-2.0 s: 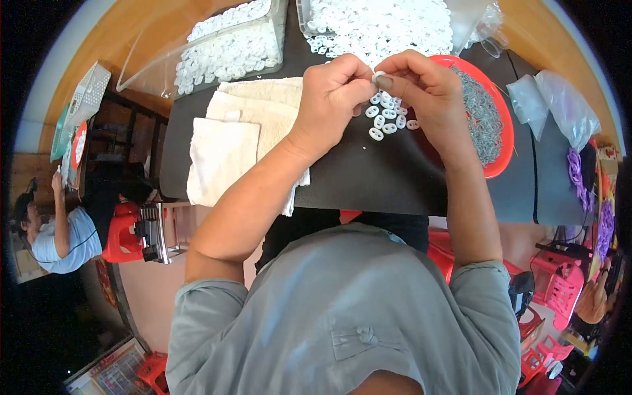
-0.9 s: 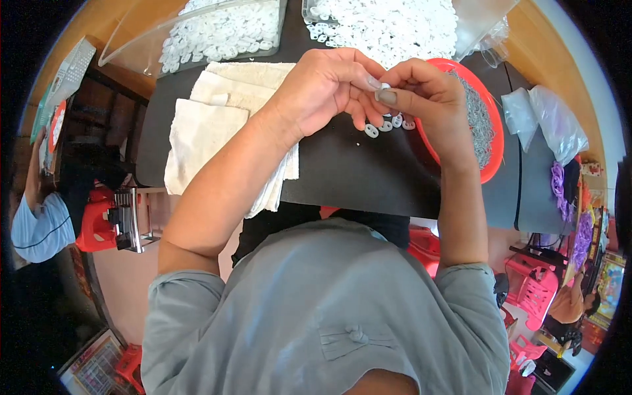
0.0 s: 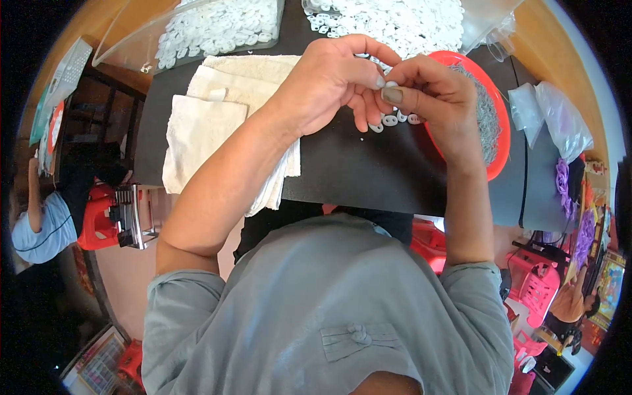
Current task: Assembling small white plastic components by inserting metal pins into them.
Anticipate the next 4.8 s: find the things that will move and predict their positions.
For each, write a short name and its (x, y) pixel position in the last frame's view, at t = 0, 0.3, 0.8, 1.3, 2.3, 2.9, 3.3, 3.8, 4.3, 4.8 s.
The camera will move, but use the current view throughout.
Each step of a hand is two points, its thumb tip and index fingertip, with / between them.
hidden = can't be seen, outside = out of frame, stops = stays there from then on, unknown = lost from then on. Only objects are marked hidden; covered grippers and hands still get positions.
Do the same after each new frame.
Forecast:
white oval plastic component: (390, 87) (385, 84) (402, 66) (393, 73) (391, 60) (390, 78) (399, 87) (396, 81) (378, 79) hidden
left hand: (382, 77)/(394, 72) (378, 77)/(391, 66) (389, 78)/(388, 58) (394, 90)/(390, 67) (390, 65)/(379, 67) (389, 92)/(387, 71) (395, 92)/(390, 80) (388, 72)/(386, 72) (380, 49)/(378, 51) (386, 57)/(377, 57)
right hand: (391, 91)/(388, 85) (386, 88)/(383, 80) (415, 59)/(407, 63) (406, 68)/(399, 56) (405, 61)/(388, 61) (401, 65)/(389, 78) (403, 73)/(393, 87) (403, 67)/(389, 83) (385, 74)/(379, 92) (423, 173)/(428, 166)

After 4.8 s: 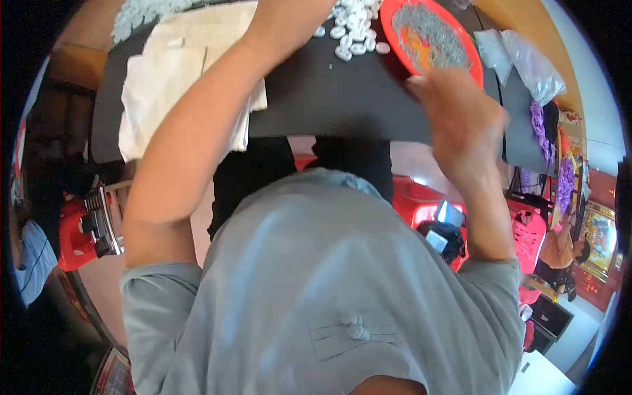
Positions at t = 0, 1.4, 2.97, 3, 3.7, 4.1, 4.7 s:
white oval plastic component: hidden (374, 31) (378, 17) (378, 17) (374, 22) (387, 22) (382, 31)
left hand: outside (386, 47)/(375, 25) (367, 15)/(364, 21) (367, 15)/(364, 21) (368, 20)/(365, 26) (372, 12)/(376, 13) (383, 44)/(386, 25)
right hand: (402, 95)/(406, 87) (391, 22)/(379, 40) (388, 17)/(377, 15) (388, 17)/(378, 15) (383, 19)/(373, 20) (399, 16)/(386, 24) (397, 22)/(388, 34)

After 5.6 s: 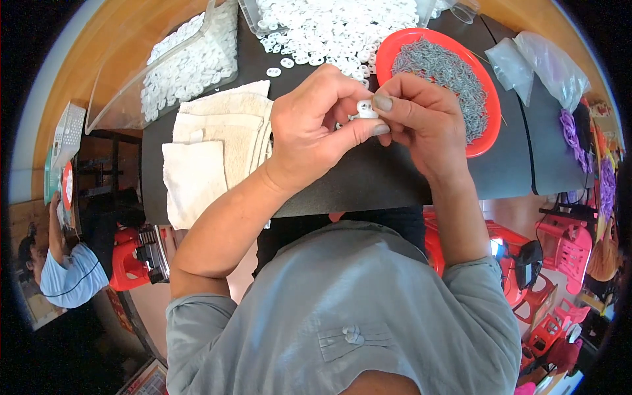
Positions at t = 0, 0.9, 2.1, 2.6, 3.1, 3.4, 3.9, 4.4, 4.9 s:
white oval plastic component: (366, 109) (372, 102) (369, 110) (368, 106) (363, 106) (368, 100) (363, 103) (361, 96) (380, 187)
left hand: (375, 123)/(364, 100) (378, 118)/(365, 92) (370, 120)/(365, 99) (375, 121)/(368, 98) (374, 114)/(362, 97) (371, 117)/(365, 91) (369, 113)/(361, 95) (365, 107)/(359, 88) (342, 73)/(330, 74)
right hand: (379, 96)/(375, 105) (388, 90)/(383, 100) (383, 96)/(376, 106) (384, 94)/(377, 103) (378, 98)/(372, 102) (384, 92)/(377, 98) (379, 91)/(371, 99) (392, 79)/(377, 93) (407, 124)/(404, 121)

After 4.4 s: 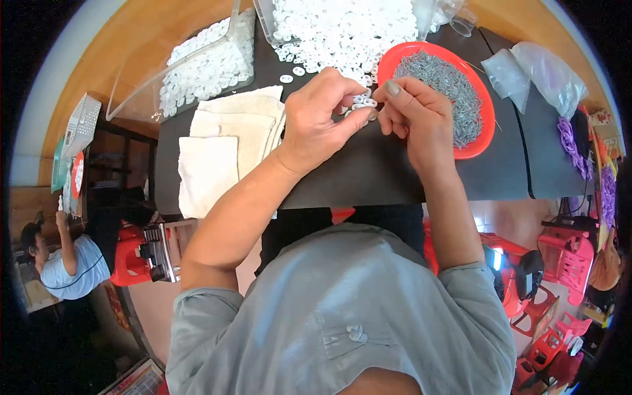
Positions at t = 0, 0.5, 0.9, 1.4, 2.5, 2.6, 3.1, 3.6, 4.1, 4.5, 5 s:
white oval plastic component: (363, 102) (379, 184) (379, 184) (389, 183) (384, 137) (386, 136) (385, 146) hidden hidden hidden hidden
left hand: (367, 110)/(361, 93) (346, 80)/(336, 80) (351, 86)/(341, 87) (360, 100)/(355, 96) (379, 144)/(382, 132) (381, 141)/(380, 132) (378, 153)/(383, 137) (366, 127)/(367, 119) (359, 120)/(362, 115) (344, 89)/(340, 86) (325, 69)/(318, 71)
right hand: (390, 85)/(377, 98) (403, 124)/(401, 122) (403, 197)/(409, 185) (386, 191)/(385, 176) (403, 136)/(387, 143) (402, 136)/(387, 143) (396, 146)/(392, 146) outside outside outside (377, 74)/(372, 64)

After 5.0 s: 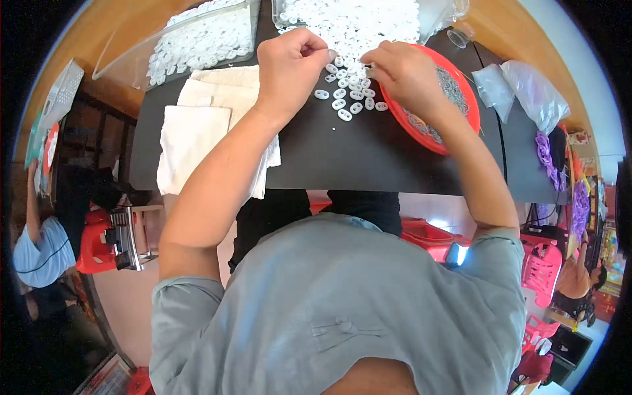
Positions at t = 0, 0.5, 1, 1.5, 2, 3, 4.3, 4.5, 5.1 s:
left hand: (331, 54)/(323, 54) (329, 53)/(324, 54) (332, 76)/(325, 70) (328, 78)/(320, 72) (322, 78)/(317, 76) (365, 63)/(366, 63) (357, 69)/(355, 77) (352, 69)/(353, 77) (348, 65)/(350, 74)
right hand: (378, 67)/(374, 57) (329, 331)/(308, 315) (368, 200)/(354, 181) (438, 110)/(435, 99) (443, 110)/(447, 106) (417, 73)/(418, 79) (371, 75)/(370, 75) (377, 72)/(374, 66) (371, 72)/(365, 64)

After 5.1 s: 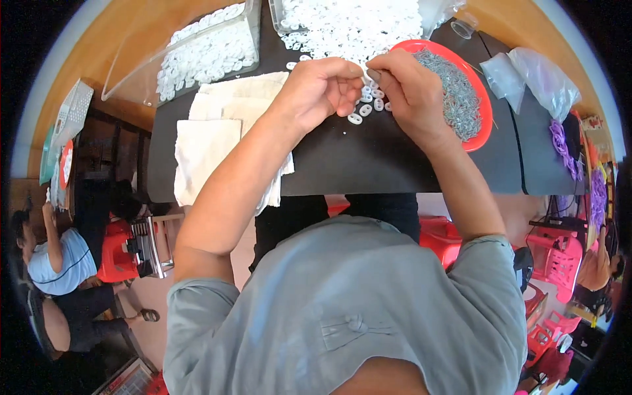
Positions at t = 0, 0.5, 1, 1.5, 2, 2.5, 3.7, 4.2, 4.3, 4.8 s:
white oval plastic component: hidden hidden hidden (365, 77) (350, 56) (357, 64) (347, 65) stops
small metal pin: (367, 70) (388, 52) (392, 54) (386, 58) (356, 52) (359, 55) (349, 61) stops
left hand: (354, 69)/(357, 77) (343, 77)/(345, 74) (360, 108)/(356, 103) (360, 78)/(360, 79) (354, 66)/(355, 52) (350, 57)/(353, 61) (344, 62)/(347, 65) stops
right hand: (378, 73)/(371, 66) (395, 55)/(394, 49) (399, 58)/(397, 53) (391, 62)/(391, 57) (363, 55)/(363, 53) (365, 55)/(363, 49) (356, 63)/(357, 63) stops

